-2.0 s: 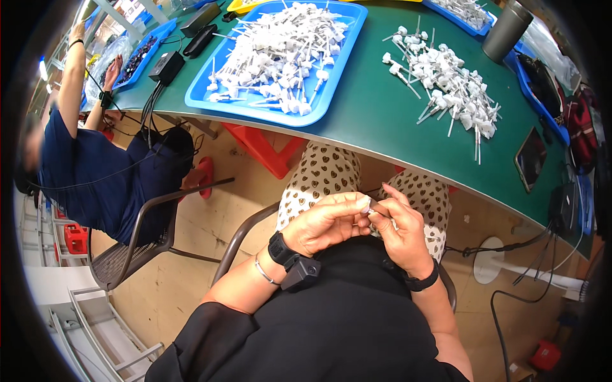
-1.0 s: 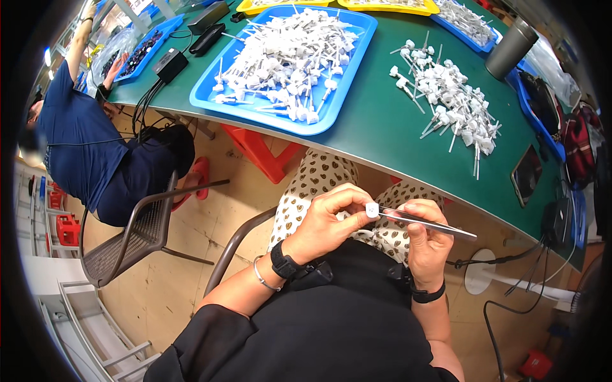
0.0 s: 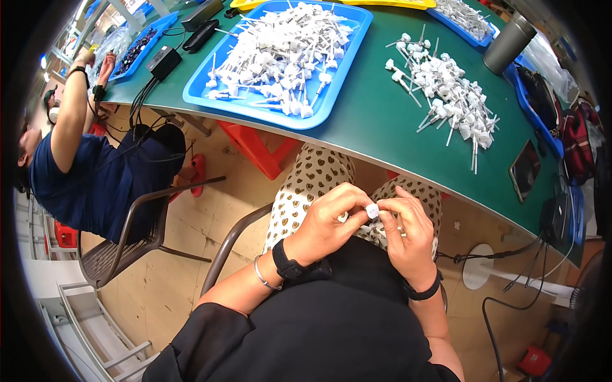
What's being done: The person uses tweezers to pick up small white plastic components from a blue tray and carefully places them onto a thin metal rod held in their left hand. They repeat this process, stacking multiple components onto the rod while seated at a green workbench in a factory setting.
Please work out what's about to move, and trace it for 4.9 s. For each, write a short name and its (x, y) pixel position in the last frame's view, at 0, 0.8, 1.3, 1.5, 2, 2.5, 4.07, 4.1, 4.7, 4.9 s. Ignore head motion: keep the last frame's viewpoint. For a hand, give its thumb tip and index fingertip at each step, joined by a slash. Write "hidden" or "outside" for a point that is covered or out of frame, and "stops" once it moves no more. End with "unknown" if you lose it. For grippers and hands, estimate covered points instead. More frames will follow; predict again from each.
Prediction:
metal tweezers: (418, 209) (411, 194) (387, 216) (378, 225) (375, 225) (405, 205) (393, 215) stops
left hand: (367, 214)/(369, 205) (369, 218)/(370, 207) (366, 215)/(369, 202) (365, 212)/(369, 199) (365, 206)/(370, 197) (363, 207)/(365, 197) (357, 199)/(370, 203) stops
right hand: (381, 211)/(384, 205) (394, 206)/(390, 209) (379, 209)/(383, 199) (379, 209)/(382, 201) (381, 207)/(385, 205) (382, 200)/(378, 203) (374, 210)/(367, 223) (374, 210)/(367, 223) (372, 211)/(371, 219) (371, 212)/(371, 217)

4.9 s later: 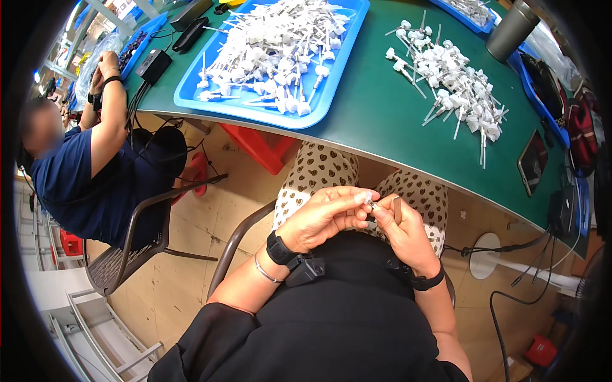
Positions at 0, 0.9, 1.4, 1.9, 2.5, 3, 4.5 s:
small white plastic component: (368, 200) (373, 205) (370, 207) (371, 201) (379, 207) (389, 202) (190, 119)
metal tweezers: (397, 212) (398, 206) (391, 210) (400, 211) hidden hidden (485, 217)
left hand: (360, 192)/(374, 195) (365, 198)/(375, 204) (362, 203)/(371, 206) (370, 201)/(378, 201) (381, 214)/(386, 209) (389, 218)/(394, 207) (198, 131)/(212, 112)
right hand: (377, 209)/(377, 215) (376, 208)/(373, 227) (372, 210)/(370, 227) (380, 206)/(373, 216) (383, 210)/(374, 215) (392, 205)/(379, 206) (477, 219)/(475, 198)

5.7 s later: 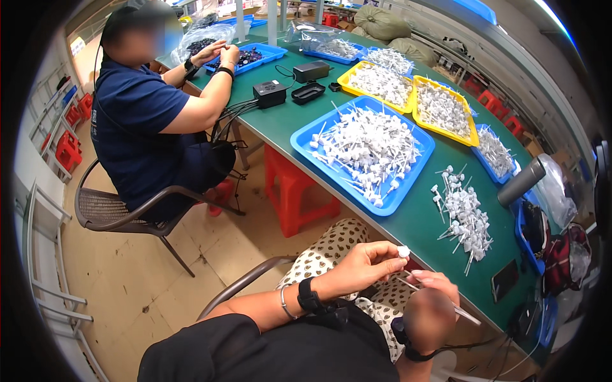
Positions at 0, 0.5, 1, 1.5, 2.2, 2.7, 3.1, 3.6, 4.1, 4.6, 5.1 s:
small white plastic component: (404, 251) (402, 257) (403, 258) (406, 267) (406, 296) (403, 296) (402, 293) (402, 292) (401, 291) (401, 290) (391, 255)
metal tweezers: (440, 299) (444, 308) (429, 309) (418, 317) (377, 323) (372, 320) (374, 315) (377, 312) (379, 307) (379, 308) (383, 321)
left hand: (401, 261)/(406, 259) (396, 265)/(404, 258) (397, 269)/(405, 262) (399, 276)/(406, 272) (401, 305)/(401, 303) (398, 305)/(398, 302) (397, 302)/(392, 299) (398, 300)/(394, 298) (397, 297)/(396, 296) (396, 298)/(392, 299) (389, 266)/(396, 264)
right hand: (417, 293)/(430, 280) (420, 293)/(437, 284) (400, 290)/(418, 281) (393, 303)/(412, 293) (341, 319)/(350, 304) (340, 317)/(347, 304) (340, 314)/(346, 300) (344, 310)/(349, 297) (346, 310)/(351, 296) (347, 310)/(351, 296) (354, 320)/(360, 307)

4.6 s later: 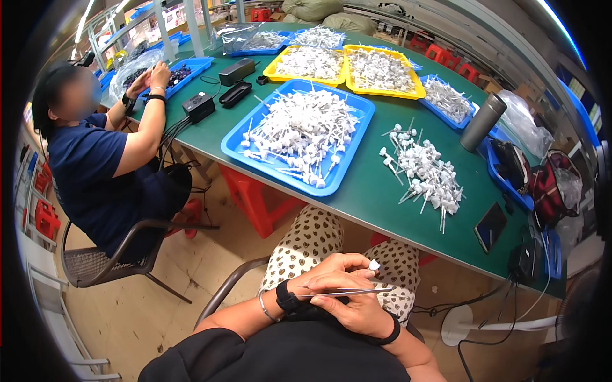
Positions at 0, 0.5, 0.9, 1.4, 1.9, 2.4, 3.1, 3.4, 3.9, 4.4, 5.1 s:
small white plastic component: (374, 265) (349, 233) (360, 234) (374, 258) (379, 269) (376, 264) (375, 261) (373, 262) (374, 268) (374, 274) (376, 263)
metal tweezers: (348, 292) (350, 307) (425, 257) (370, 296) (365, 288) (373, 279) (369, 281) (361, 282) (350, 289) (342, 298) (382, 283)
left hand: (370, 275)/(367, 276) (349, 245)/(357, 241) (358, 246)/(366, 241) (368, 268)/(376, 265) (367, 293)/(377, 280) (366, 291)/(377, 277) (368, 280)/(377, 268) (357, 288)/(374, 276) (365, 285)/(373, 278) (369, 281)/(369, 283) (370, 278)/(376, 273)
right hand: (315, 301)/(313, 287) (318, 312)/(318, 297) (398, 256)/(403, 244) (331, 299)/(336, 282) (328, 297)/(329, 283) (338, 290)/(338, 278) (337, 291)/(335, 278) (329, 291)/(328, 278) (320, 302)/(316, 289) (319, 313)/(312, 304) (357, 298)/(354, 284)

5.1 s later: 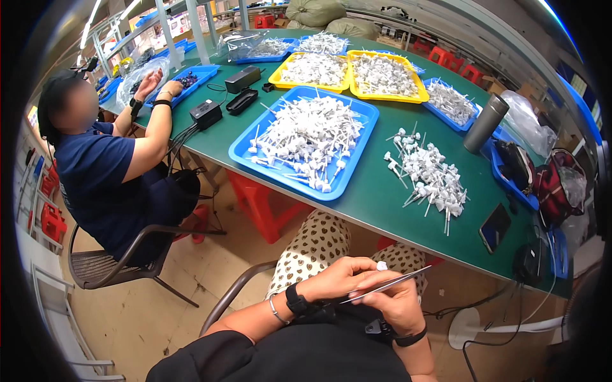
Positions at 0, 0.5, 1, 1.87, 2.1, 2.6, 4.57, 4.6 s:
small white plastic component: (382, 265) (380, 266) (370, 250) (371, 248) (372, 248) (373, 249) (368, 248) (367, 249)
metal tweezers: (386, 285) (360, 294) (379, 292) (406, 283) (408, 280) (411, 277) (408, 258) (408, 259)
left hand: (375, 280)/(381, 276) (377, 274)/(376, 280) (369, 261)/(377, 258) (367, 255)/(374, 247) (368, 258)/(376, 249) (369, 260)/(376, 251) (367, 257)/(370, 250) (367, 257)/(371, 250)
right hand: (362, 299)/(359, 286) (334, 310)/(328, 298) (355, 300)/(352, 289) (375, 272)/(387, 265) (378, 271)/(388, 263) (379, 271)/(387, 260) (384, 256)/(387, 246) (383, 256)/(386, 247)

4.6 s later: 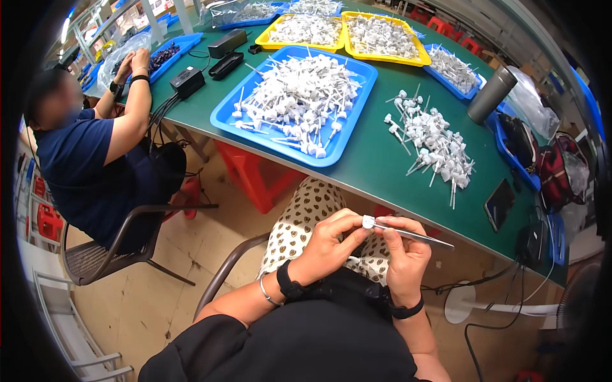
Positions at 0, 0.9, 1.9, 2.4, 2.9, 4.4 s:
small white plastic component: (368, 222) (373, 231) (374, 234) (374, 238) (372, 239) (369, 241)
left hand: (367, 231)/(372, 223) (370, 238)/(378, 230) (374, 241)/(382, 230) (372, 243)/(383, 236) (371, 246)/(382, 235) (366, 250)/(375, 236)
right hand: (386, 231)/(389, 220) (397, 226)/(395, 223) (390, 237)/(393, 233) (388, 240)/(395, 235) (396, 237)/(396, 232) (399, 232)/(395, 227)

